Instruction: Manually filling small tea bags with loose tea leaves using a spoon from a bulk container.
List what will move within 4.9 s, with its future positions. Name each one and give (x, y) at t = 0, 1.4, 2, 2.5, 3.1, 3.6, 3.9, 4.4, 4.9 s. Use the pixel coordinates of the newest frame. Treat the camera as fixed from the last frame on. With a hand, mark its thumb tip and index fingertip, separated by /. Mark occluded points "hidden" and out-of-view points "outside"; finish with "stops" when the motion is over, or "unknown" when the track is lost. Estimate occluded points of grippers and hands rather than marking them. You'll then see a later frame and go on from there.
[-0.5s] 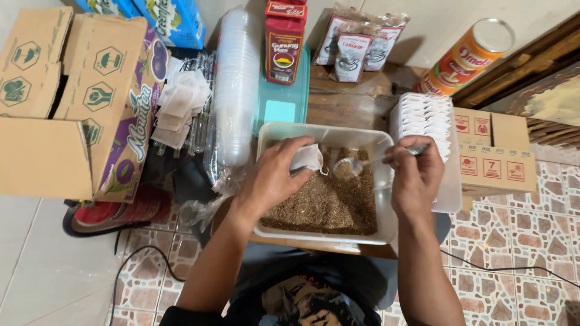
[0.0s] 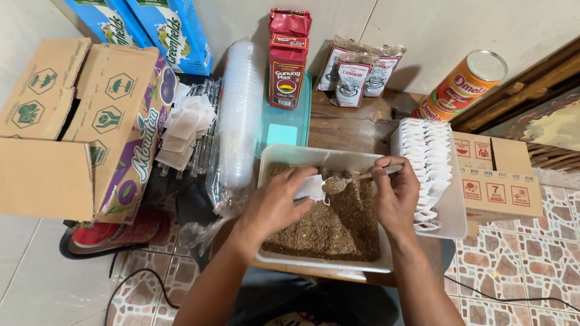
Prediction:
white drawstring tea bag: (311, 188) (318, 189) (309, 174) (300, 176) (304, 179) (307, 184) (311, 190) (315, 191) (317, 190)
metal spoon: (362, 177) (347, 185) (380, 180) (327, 201) (327, 210) (357, 199) (367, 181) (358, 176) (350, 181)
left hand: (306, 207)/(315, 171) (307, 202)/(315, 173) (307, 187)/(309, 161) (306, 193)/(301, 156) (303, 193)/(305, 158) (301, 198)/(306, 165) (302, 205)/(309, 173) (310, 213)/(312, 172) (311, 201)/(319, 170)
right hand: (376, 168)/(376, 161) (359, 180)/(353, 176) (406, 173)/(412, 170) (334, 196)/(330, 190) (331, 202)/(326, 197) (365, 182)/(365, 175) (382, 167)/(387, 161) (371, 168)/(373, 163) (361, 177)/(363, 172)

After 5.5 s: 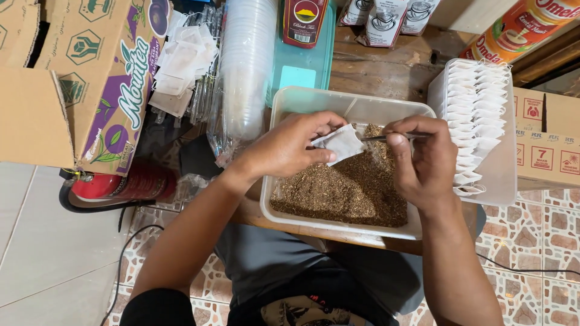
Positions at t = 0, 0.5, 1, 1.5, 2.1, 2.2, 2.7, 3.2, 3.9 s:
white drawstring tea bag: (341, 144) (337, 129) (332, 100) (332, 100) (337, 101) (336, 101) (323, 110) (334, 133) (342, 138)
metal spoon: (381, 138) (412, 130) (383, 141) (350, 154) (347, 172) (350, 172) (387, 153) (407, 101) (376, 121)
left hand: (334, 154)/(343, 125) (336, 146)/(344, 121) (340, 127)/(331, 92) (335, 122)/(327, 87) (339, 122)/(332, 88) (341, 121)/(333, 87) (324, 129)/(320, 91) (335, 154)/(335, 113) (340, 161)/(345, 117)
right hand: (396, 132)/(399, 125) (439, 126)/(451, 124) (399, 128)/(404, 122) (358, 149)/(356, 144) (352, 161)/(346, 154) (355, 157)/(349, 152) (398, 131)/(398, 119) (430, 87)/(433, 75) (393, 116)/(392, 100)

